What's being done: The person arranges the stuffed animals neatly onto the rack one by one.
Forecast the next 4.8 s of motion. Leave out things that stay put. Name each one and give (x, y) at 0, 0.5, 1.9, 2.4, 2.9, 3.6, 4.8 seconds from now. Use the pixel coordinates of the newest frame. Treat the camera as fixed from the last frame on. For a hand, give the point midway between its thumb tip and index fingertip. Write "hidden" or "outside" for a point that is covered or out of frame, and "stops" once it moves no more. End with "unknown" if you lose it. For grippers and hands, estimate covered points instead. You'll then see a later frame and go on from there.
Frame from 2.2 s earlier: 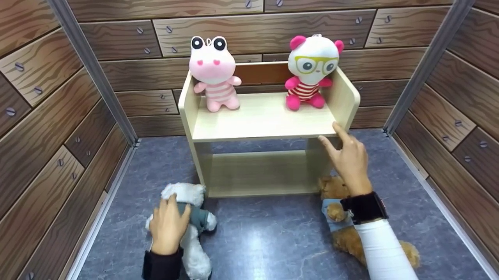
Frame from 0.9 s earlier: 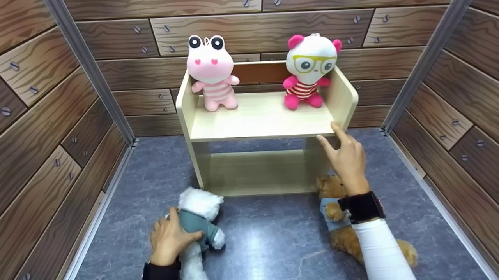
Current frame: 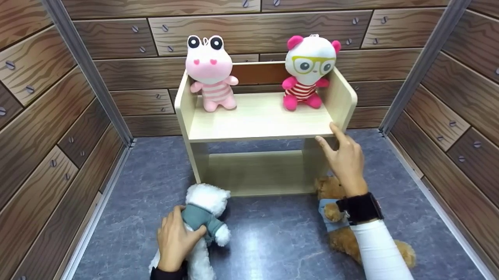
white teddy bear in green shirt: (198, 226) (209, 218) (233, 195) (229, 194) (235, 200) (228, 207) (215, 207)
left hand: (203, 217) (212, 213) (238, 191) (233, 190) (237, 192) (221, 200) (230, 207)

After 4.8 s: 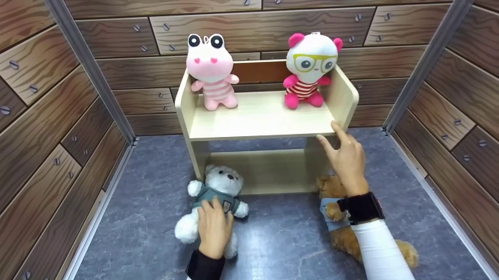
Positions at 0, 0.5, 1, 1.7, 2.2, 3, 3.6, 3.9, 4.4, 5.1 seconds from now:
white teddy bear in green shirt: (216, 205) (211, 206) (211, 206) (242, 188) (243, 173) (240, 160) (238, 157) (238, 157) (239, 158) (234, 158)
left hand: (231, 206) (220, 207) (222, 204) (251, 186) (250, 172) (247, 156) (246, 153) (246, 155) (245, 155) (238, 156)

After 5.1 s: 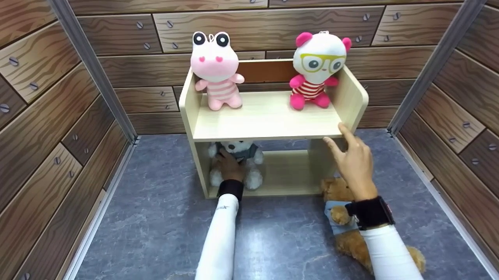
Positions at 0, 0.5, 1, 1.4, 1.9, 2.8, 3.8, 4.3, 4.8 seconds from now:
left hand: (241, 156) (242, 157) (243, 160) (253, 169) (255, 173) (257, 175) (238, 148) (238, 147) unknown
right hand: (338, 135) (337, 135) (338, 135) (338, 135) (337, 135) (337, 135) (350, 158) (357, 201) (357, 210)

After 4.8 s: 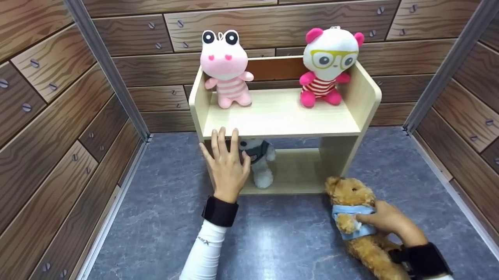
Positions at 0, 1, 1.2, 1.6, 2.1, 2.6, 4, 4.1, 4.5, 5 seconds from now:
brown teddy bear in blue shirt: (358, 225) (349, 230) (345, 228) (331, 215) (313, 189) (307, 172) (306, 160) (307, 160) (306, 157) (306, 156)
right hand: (369, 210) (355, 219) (349, 216) (336, 201) (320, 178) (319, 164) (316, 142) (315, 142) stops

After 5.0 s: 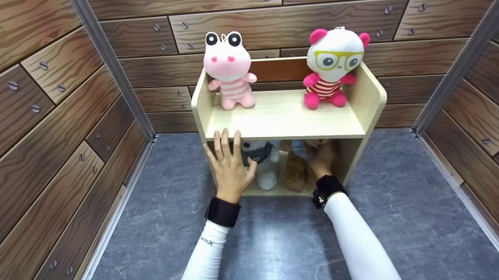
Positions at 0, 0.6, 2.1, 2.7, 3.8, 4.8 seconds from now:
right hand: (316, 141) (317, 148) (299, 179) (291, 180) (300, 175) (296, 180)

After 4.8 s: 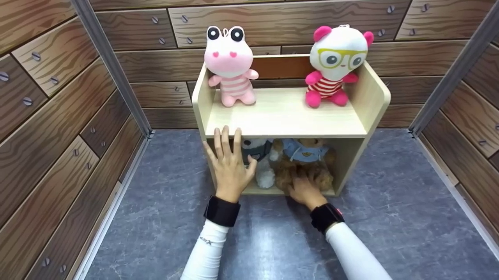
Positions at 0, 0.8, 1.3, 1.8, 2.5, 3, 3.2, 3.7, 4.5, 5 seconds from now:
right hand: (295, 179) (276, 180) (276, 178) (296, 178) (311, 175) (314, 156) (312, 148) (312, 144) (311, 146) (310, 150)

